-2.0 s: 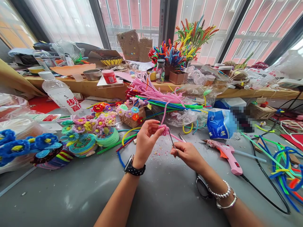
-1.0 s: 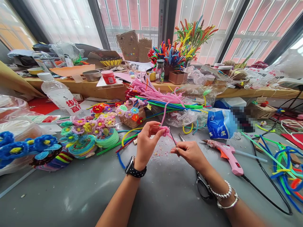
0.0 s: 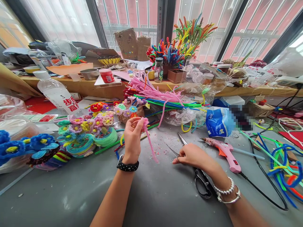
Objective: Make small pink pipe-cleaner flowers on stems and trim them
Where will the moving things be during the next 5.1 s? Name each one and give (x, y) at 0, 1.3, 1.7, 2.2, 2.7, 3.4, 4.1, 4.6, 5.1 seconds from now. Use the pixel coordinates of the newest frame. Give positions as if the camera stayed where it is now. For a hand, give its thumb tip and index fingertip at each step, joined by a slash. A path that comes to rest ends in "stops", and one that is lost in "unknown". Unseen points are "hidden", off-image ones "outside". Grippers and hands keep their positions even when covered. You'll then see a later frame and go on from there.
pink pipe-cleaner flower with stem: (144, 123) (173, 134) (173, 133) (173, 135) (173, 133) (175, 133) (176, 134) (176, 133) (174, 134)
left hand: (144, 120)/(140, 119) (174, 135)/(175, 133) (176, 137)/(175, 139) (177, 138)/(176, 140) (176, 136)/(176, 138) (176, 137)/(178, 137) (174, 138)/(176, 136) (175, 137)/(176, 133) (177, 136)/(176, 134)
right hand: (172, 162)/(188, 164) (175, 138)/(174, 140) (178, 136)/(176, 137) (178, 137)/(176, 138) (178, 136)/(177, 134) (180, 138)/(180, 139) (181, 138)/(178, 132) (180, 137)/(179, 137) (175, 138)/(176, 141)

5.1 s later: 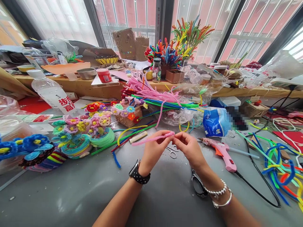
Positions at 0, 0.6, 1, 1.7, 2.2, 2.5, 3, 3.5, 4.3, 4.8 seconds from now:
pink pipe-cleaner flower with stem: (171, 134) (170, 135) (171, 136) (170, 137) (169, 136) (170, 137) (171, 136) (171, 136) (170, 139) (175, 139)
left hand: (174, 136)/(174, 134) (173, 139)/(174, 137) (173, 138)/(175, 136) (172, 140)/(173, 143) (170, 140)/(172, 143) (172, 142)/(173, 142) (174, 139)/(172, 140) (174, 138)/(172, 141) (173, 141)/(172, 140) (176, 142)/(174, 137)

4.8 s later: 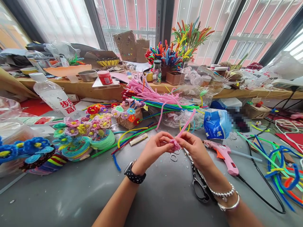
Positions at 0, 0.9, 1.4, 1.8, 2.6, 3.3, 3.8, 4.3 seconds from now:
pink pipe-cleaner flower with stem: (175, 143) (176, 145) (174, 145) (172, 142) (172, 149) (173, 143) (176, 139) (174, 137)
left hand: (177, 146)/(174, 140) (178, 149)/(178, 145) (177, 151)/(177, 144) (175, 148)/(176, 144) (176, 157)/(173, 158) (177, 148)/(169, 149) (174, 144)/(176, 145) (174, 142)/(174, 141)
right hand: (176, 139)/(177, 141) (178, 139)/(177, 139) (177, 138)/(175, 140) (174, 144)/(172, 146) (177, 150)/(177, 152) (175, 146)/(176, 145) (179, 143)/(178, 140) (179, 143)/(176, 139)

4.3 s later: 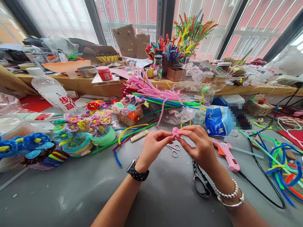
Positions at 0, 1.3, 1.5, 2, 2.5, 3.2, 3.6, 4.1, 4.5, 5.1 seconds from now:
pink pipe-cleaner flower with stem: (176, 133) (176, 134) (177, 131) (178, 131) (174, 134) (173, 136) (171, 135) (152, 123) (152, 124) (155, 124)
left hand: (176, 138)/(175, 137) (175, 138)/(176, 137) (174, 136)/(175, 134) (173, 135)/(174, 125) (174, 138)/(177, 132) (173, 138)/(178, 134) (172, 137)/(174, 134) (154, 123)/(152, 122) (155, 124)/(153, 122) (156, 124)/(158, 121)
right hand: (180, 139)/(177, 135) (178, 137)/(179, 138) (181, 137)/(181, 130) (183, 135)/(181, 136) (180, 138)/(178, 135) (180, 140)/(176, 137) (179, 139)/(177, 133) (220, 155)/(220, 152) (236, 171)/(234, 161) (210, 146)/(211, 144)

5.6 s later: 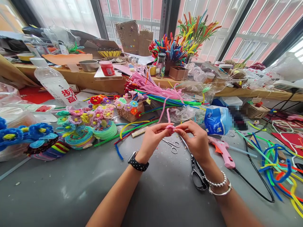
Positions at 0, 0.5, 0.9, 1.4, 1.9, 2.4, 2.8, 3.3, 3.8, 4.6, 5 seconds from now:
pink pipe-cleaner flower with stem: (170, 128) (171, 128) (171, 131) (173, 134) (173, 133) (172, 131) (171, 130) (171, 129) (170, 129) (173, 131) (173, 131)
left hand: (172, 129)/(173, 125) (173, 130)/(175, 128) (173, 131)/(176, 129) (177, 136)/(176, 134) (175, 134)/(175, 132) (170, 132)/(174, 130) (169, 132)/(173, 132) (173, 132)/(171, 123) (173, 132)/(170, 126) (171, 132)/(175, 131) (169, 134)/(175, 133)
right hand: (177, 131)/(176, 131) (176, 133)/(175, 135) (176, 131)/(176, 138) (176, 133)/(178, 138) (177, 130)/(176, 138) (175, 133)/(174, 133) (175, 134)/(173, 135) (176, 131)/(176, 133) (174, 133)/(176, 132) (175, 133)/(173, 134) (174, 134)/(174, 135)

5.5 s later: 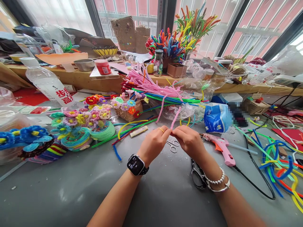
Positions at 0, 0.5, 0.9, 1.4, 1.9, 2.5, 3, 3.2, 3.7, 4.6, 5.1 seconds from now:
left hand: (168, 134)/(172, 134) (168, 130)/(172, 128) (168, 132)/(173, 130) (169, 132)/(174, 128) (168, 134)/(175, 133) (171, 128)/(172, 126) (173, 130)/(173, 129) (173, 131)/(172, 129) (169, 133)/(168, 135) (165, 123)/(174, 132) (162, 121)/(172, 127)
right hand: (174, 133)/(171, 137) (173, 132)/(172, 131) (174, 132)/(172, 133) (177, 132)/(173, 131) (175, 134)/(171, 136) (176, 128)/(174, 131) (174, 129)/(172, 133) (173, 130)/(172, 133) (172, 133)/(171, 137) (176, 131)/(172, 132) (173, 132)/(171, 135)

